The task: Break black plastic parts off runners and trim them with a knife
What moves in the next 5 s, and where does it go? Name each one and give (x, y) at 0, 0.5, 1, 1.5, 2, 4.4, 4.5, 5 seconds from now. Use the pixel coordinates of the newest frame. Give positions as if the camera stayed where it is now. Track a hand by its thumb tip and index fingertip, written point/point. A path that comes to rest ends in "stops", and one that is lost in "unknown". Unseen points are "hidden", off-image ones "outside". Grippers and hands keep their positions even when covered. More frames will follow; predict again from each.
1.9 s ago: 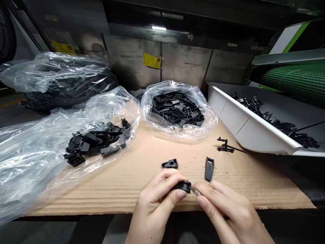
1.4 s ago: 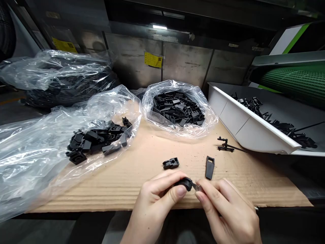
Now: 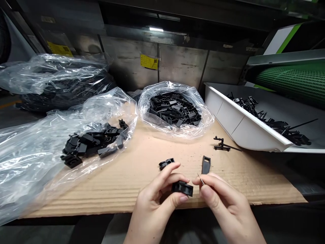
black plastic hooked block: (183, 188) (181, 192) (182, 192) (183, 192) (187, 203) hidden hidden hidden
black plastic hooked block: (166, 163) (166, 163) (166, 163) (166, 163) (166, 163) (194, 188) (195, 193) (194, 191)
metal trimming knife: (203, 183) (200, 186) (195, 197) (209, 194) (198, 202) (202, 193) (208, 176) (201, 187)
left hand: (183, 193)/(181, 166) (182, 196)/(180, 173) (183, 196)/(181, 175) (178, 195)/(183, 178) (180, 204)/(185, 184) (192, 193)/(202, 188) (195, 198)/(201, 190) (189, 195)/(200, 184)
right hand: (199, 187)/(193, 190) (201, 192)/(192, 195) (196, 204)/(188, 207) (208, 188)/(198, 194) (200, 196)/(207, 220) (205, 199)/(196, 192) (213, 186)/(205, 180) (205, 188)/(204, 205)

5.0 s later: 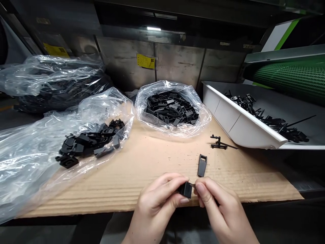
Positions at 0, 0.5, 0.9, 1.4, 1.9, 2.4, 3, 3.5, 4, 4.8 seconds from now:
black plastic hooked block: (186, 189) (183, 182) (184, 190) (181, 185) (175, 186) (180, 183) (181, 187) (181, 188) (184, 191) (182, 189)
metal trimming knife: (195, 186) (203, 181) (209, 177) (212, 186) (209, 177) (194, 186) (195, 185) (192, 191) (207, 209) (194, 190)
left hand: (183, 194)/(194, 182) (183, 187)/(189, 175) (187, 194)/(192, 188) (184, 190)/(185, 174) (169, 188)/(177, 183) (180, 187)/(190, 179) (181, 188)/(192, 185) (181, 190)/(192, 185) (182, 191)/(195, 189) (184, 192)/(193, 191)
right hand: (199, 187)/(198, 203) (201, 198)/(204, 224) (195, 171)/(197, 182) (199, 186)/(196, 182) (202, 178)/(197, 169) (199, 192)/(193, 193) (198, 192)/(194, 201) (197, 196)/(189, 207) (202, 219)/(189, 222) (198, 195)/(192, 203)

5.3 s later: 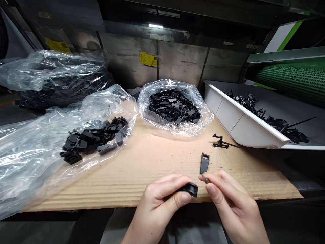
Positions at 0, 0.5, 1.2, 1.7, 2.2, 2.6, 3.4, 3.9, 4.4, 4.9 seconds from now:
black plastic hooked block: (189, 189) (191, 190) (193, 193) (193, 190) (193, 188) (193, 190) (179, 179) (182, 183) (173, 182) (180, 179)
metal trimming knife: (207, 181) (201, 190) (214, 204) (212, 193) (207, 185) (203, 191) (192, 180) (194, 187) (197, 183) (202, 170)
left hand: (192, 193)/(201, 195) (182, 190)/(199, 190) (190, 196)/(200, 188) (189, 192)/(203, 187) (191, 192)/(200, 186) (189, 191)/(202, 188) (178, 182)/(184, 179) (181, 184)/(190, 179) (171, 174)/(182, 179) (178, 179)/(186, 177)
right hand: (207, 188)/(201, 183) (207, 194)/(203, 204) (205, 210)/(199, 211) (223, 203)/(210, 193) (220, 195)/(207, 184) (217, 196)/(207, 196) (196, 188)/(187, 183) (199, 194)/(191, 201) (197, 191)/(189, 181) (189, 173)/(190, 184)

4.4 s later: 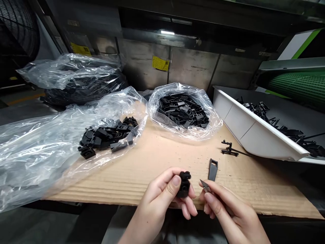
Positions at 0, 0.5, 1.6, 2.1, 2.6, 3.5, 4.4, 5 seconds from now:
black plastic hooked block: (184, 184) (190, 182) (193, 185) (194, 185) (194, 185) (197, 186) (196, 187) (152, 158)
metal trimming knife: (207, 188) (213, 175) (207, 188) (201, 193) (209, 193) (221, 191) (223, 190) hidden
left hand: (183, 176)/(192, 182) (189, 182)/(197, 180) (192, 185)/(201, 182) (192, 186)/(200, 183) (192, 185)/(200, 182) (192, 192)/(194, 171) (192, 194)/(197, 182) (150, 159)/(151, 153)
right hand: (207, 196)/(199, 185) (200, 176)/(200, 188) (212, 190)/(196, 194) (201, 194)/(195, 211) unknown

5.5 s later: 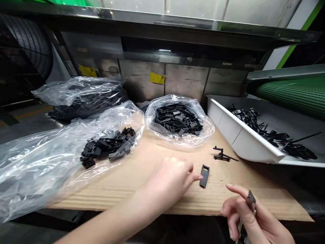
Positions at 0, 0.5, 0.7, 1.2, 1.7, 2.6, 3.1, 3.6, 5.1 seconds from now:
flat black plastic lever with square hole: (204, 176) (186, 187) (181, 184) (182, 184) (183, 184) (180, 187) (172, 187) (173, 189) (171, 190)
metal trimming knife: hidden hidden (196, 181) (193, 186) (193, 186) (197, 169) (193, 194) (186, 191) (189, 197)
left hand: (198, 177)/(190, 179) (183, 190)/(187, 185) (175, 189)/(180, 190) (177, 191)/(182, 190) (177, 192)/(182, 195) (175, 191)/(183, 190) (167, 183)/(174, 183) (168, 187)/(177, 186) (168, 184)/(176, 186)

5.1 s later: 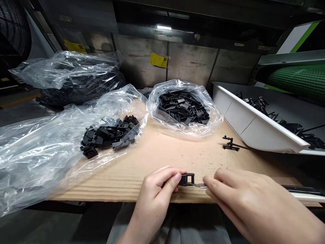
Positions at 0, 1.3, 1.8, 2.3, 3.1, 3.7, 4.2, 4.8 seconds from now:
flat black plastic lever with square hole: (185, 180) (195, 187) (202, 189) (193, 177) (195, 179) (196, 178) (195, 177) (192, 176)
metal trimming knife: (203, 186) hidden hidden (207, 186) (206, 185) (217, 182) (209, 186) (215, 181)
left hand: (181, 174)/(189, 174) (198, 178)/(206, 170) (207, 187)/(220, 179) (195, 180)/(198, 174) (197, 177)/(205, 182) (196, 178)/(203, 183) (194, 178)/(203, 180) (194, 178)/(200, 171)

